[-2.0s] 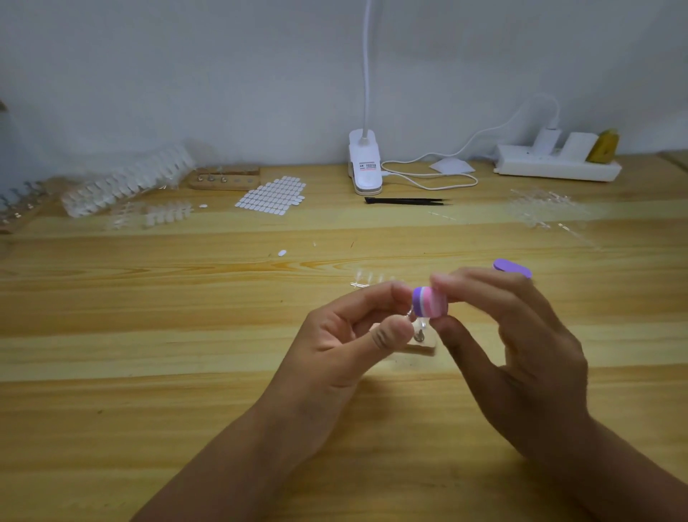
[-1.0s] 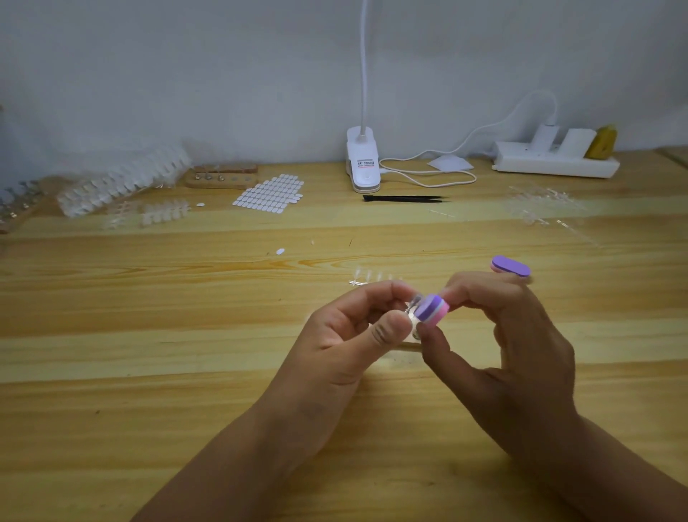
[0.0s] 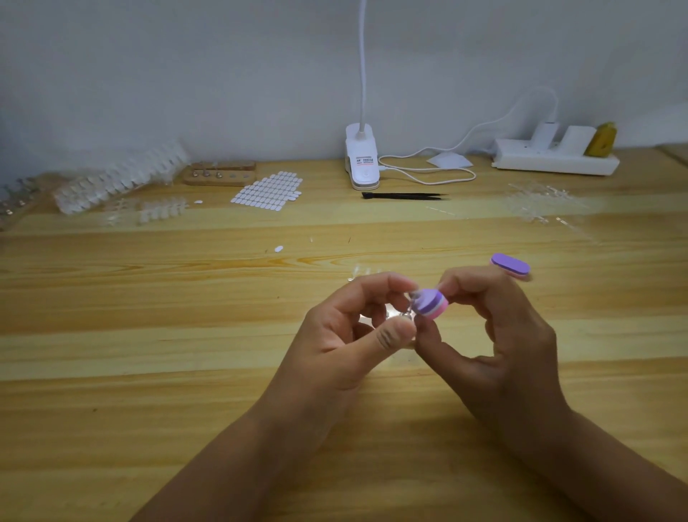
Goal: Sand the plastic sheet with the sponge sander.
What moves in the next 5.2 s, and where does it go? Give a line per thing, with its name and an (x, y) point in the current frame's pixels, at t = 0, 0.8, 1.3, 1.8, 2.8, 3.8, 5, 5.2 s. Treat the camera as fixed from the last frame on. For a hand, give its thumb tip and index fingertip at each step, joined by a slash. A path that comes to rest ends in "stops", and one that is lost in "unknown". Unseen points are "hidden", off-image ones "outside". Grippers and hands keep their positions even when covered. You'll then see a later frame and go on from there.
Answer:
purple and pink sponge sander: (430, 303) (417, 316) (427, 309) (419, 321) (424, 321) (424, 318) (413, 336) (429, 313)
clear plastic nail tip on metal peg: (411, 302) (405, 310) (408, 316) stops
left hand: (417, 325)/(421, 287) (408, 330)/(412, 318) (411, 333)/(412, 328) (414, 331)/(414, 325) (402, 326)/(421, 330) (398, 321)/(415, 331) stops
right hand: (416, 319)/(439, 291) (420, 321)/(428, 296) (435, 310)/(434, 296) (424, 322)/(429, 307) (433, 316)/(433, 309) (438, 316)/(429, 308) (427, 331)/(426, 314) (438, 315)/(429, 303)

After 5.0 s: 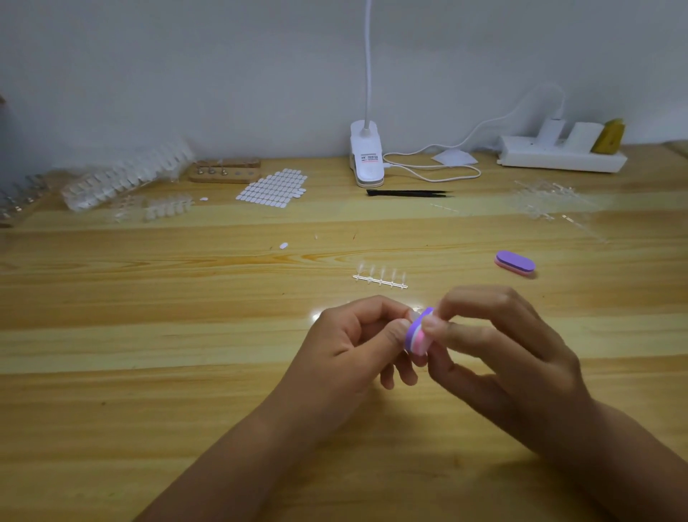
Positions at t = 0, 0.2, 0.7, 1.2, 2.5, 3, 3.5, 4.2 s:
purple and pink sponge sander: (418, 333) (434, 310) (422, 324) (434, 320) (420, 333) (445, 300) (412, 333) (426, 322)
left hand: (406, 322)/(421, 333) (403, 321)/(420, 332) (406, 319)/(425, 336) (403, 317)/(420, 351) (406, 324)/(408, 359) (406, 322)/(412, 340) (401, 318)/(413, 331) (405, 321)/(417, 333)
right hand: (432, 327)/(431, 310) (443, 312)/(434, 300) (434, 319)/(430, 305) (444, 314)/(438, 298) (433, 325)/(434, 314) (453, 305)/(442, 286) (429, 324)/(417, 314) (438, 317)/(434, 308)

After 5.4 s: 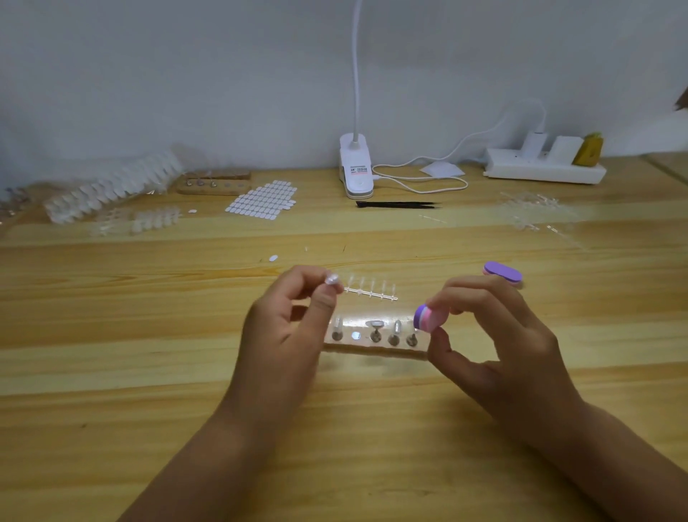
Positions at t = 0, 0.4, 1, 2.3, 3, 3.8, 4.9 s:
purple and pink sponge sander: (429, 317) (423, 321) (422, 321) (409, 328) (465, 363) (466, 356) (391, 340)
clear plastic nail tip on metal peg: (332, 281) (362, 318) (359, 333) (359, 333) hidden hidden hidden
clear plastic nail tip on metal peg: (375, 327) (375, 327) (375, 327) (370, 333) (392, 336) (403, 331) (394, 358)
left hand: (337, 284)/(348, 292) (365, 317)/(367, 321) (343, 336)/(349, 334) (358, 342)/(355, 345) (406, 367)/(406, 340) (418, 356)/(417, 306) (396, 360)/(398, 335)
right hand: (438, 322)/(431, 313) (433, 324)/(424, 311) (432, 326)/(423, 309) (368, 341)/(369, 323) (405, 338)/(398, 316) (413, 321)/(407, 307) (404, 336)/(393, 310)

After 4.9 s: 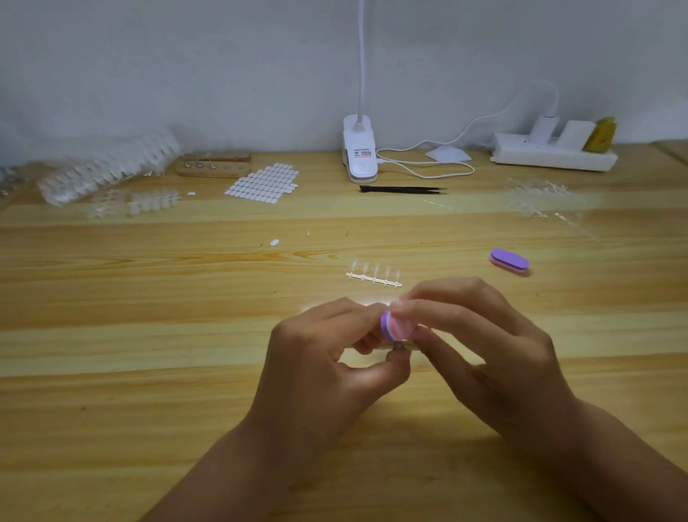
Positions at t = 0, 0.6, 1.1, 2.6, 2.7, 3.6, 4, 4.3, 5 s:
purple and pink sponge sander: (397, 326) (399, 330) (421, 308) (411, 315) (412, 310) (443, 275) (421, 294) (402, 313) (422, 295)
clear plastic nail tip on metal peg: (399, 344) (402, 348) (399, 325) (406, 336) (403, 327) (397, 313) (389, 311) (386, 306) (392, 309)
left hand: (402, 346)/(403, 322) (403, 346)/(408, 321) (404, 341)/(409, 307) (412, 343)/(423, 306) (411, 340)/(420, 306) (385, 320)/(412, 312) (388, 313)/(402, 321) (388, 312)/(405, 323) (384, 312)/(404, 330)
right hand: (410, 322)/(399, 295) (415, 326)/(405, 300) (429, 313)/(425, 289) (423, 310)/(412, 290) (427, 305)/(415, 288) (446, 282)/(444, 265) (437, 292)/(426, 279) (427, 305)/(410, 294) (439, 294)/(429, 291)

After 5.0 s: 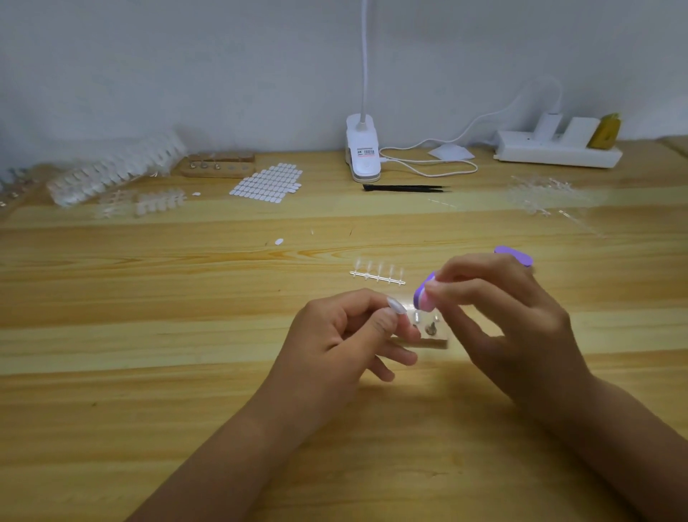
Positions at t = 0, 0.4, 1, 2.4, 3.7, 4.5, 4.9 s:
purple and pink sponge sander: (426, 293) (403, 324) (403, 335) (391, 335) (410, 313) (409, 315) (420, 304)
left hand: (388, 309)/(407, 327) (391, 312)/(411, 328) (397, 314)/(417, 332) (391, 310)/(412, 330) (399, 312)/(409, 303) (393, 303)/(408, 328) (391, 308)/(407, 341)
right hand: (442, 291)/(433, 289) (426, 317)/(411, 303) (421, 328)/(408, 310) (417, 323)/(398, 312) (424, 315)/(417, 300) (431, 311)/(419, 294) (437, 300)/(431, 283)

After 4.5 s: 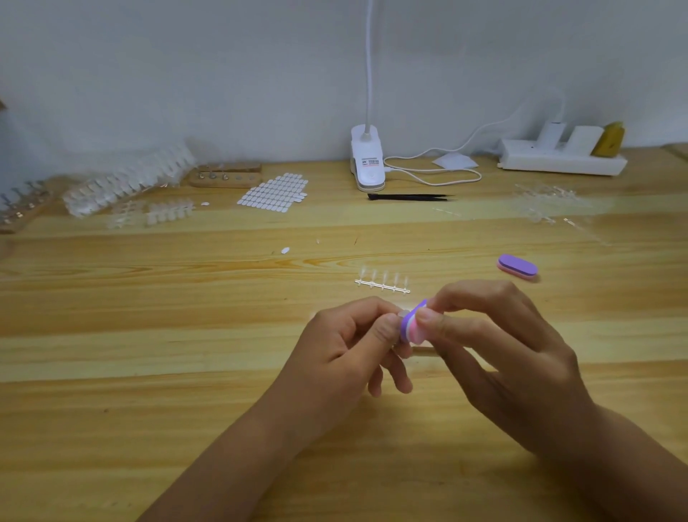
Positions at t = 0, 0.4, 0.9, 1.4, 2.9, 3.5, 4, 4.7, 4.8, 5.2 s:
purple and pink sponge sander: (414, 324) (424, 313) (422, 319) (412, 334) (427, 330) (450, 293) (401, 332) (428, 308) (423, 322) (423, 325)
left hand: (397, 312)/(413, 337) (396, 317)/(412, 350) (397, 321)/(406, 357) (397, 316)/(406, 358) (408, 322)/(402, 369) (389, 314)/(403, 335) (410, 323)/(404, 334) (402, 320)/(398, 333) (405, 321)/(396, 334) (398, 329)/(404, 345)
right hand: (435, 320)/(423, 303) (441, 309)/(435, 293) (438, 316)/(429, 300) (431, 327)/(426, 307) (443, 322)/(436, 306) (457, 296)/(453, 274) (431, 321)/(412, 300) (442, 312)/(434, 292) (436, 321)/(432, 298) (440, 318)/(431, 301)

